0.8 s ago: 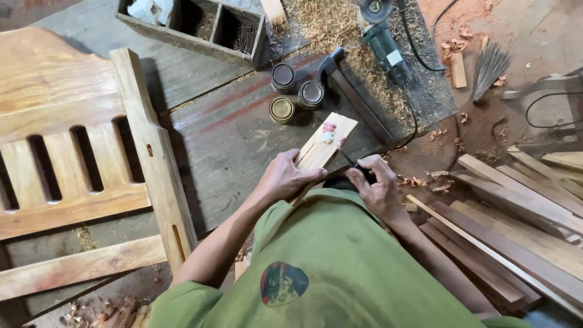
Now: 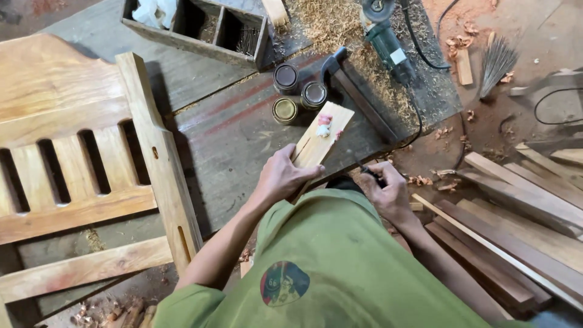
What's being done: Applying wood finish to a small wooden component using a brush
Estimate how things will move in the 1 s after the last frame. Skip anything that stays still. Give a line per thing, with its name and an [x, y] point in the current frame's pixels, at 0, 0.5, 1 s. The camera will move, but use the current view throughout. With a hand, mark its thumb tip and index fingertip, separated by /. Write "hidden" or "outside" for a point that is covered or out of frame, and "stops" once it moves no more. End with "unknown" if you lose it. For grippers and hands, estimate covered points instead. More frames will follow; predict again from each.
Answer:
thin black-handled applicator tool: [370, 173] [360, 164] [362, 147]
right hand: [360, 174]/[367, 168] [369, 160]/[365, 160] [358, 150]/[368, 144]

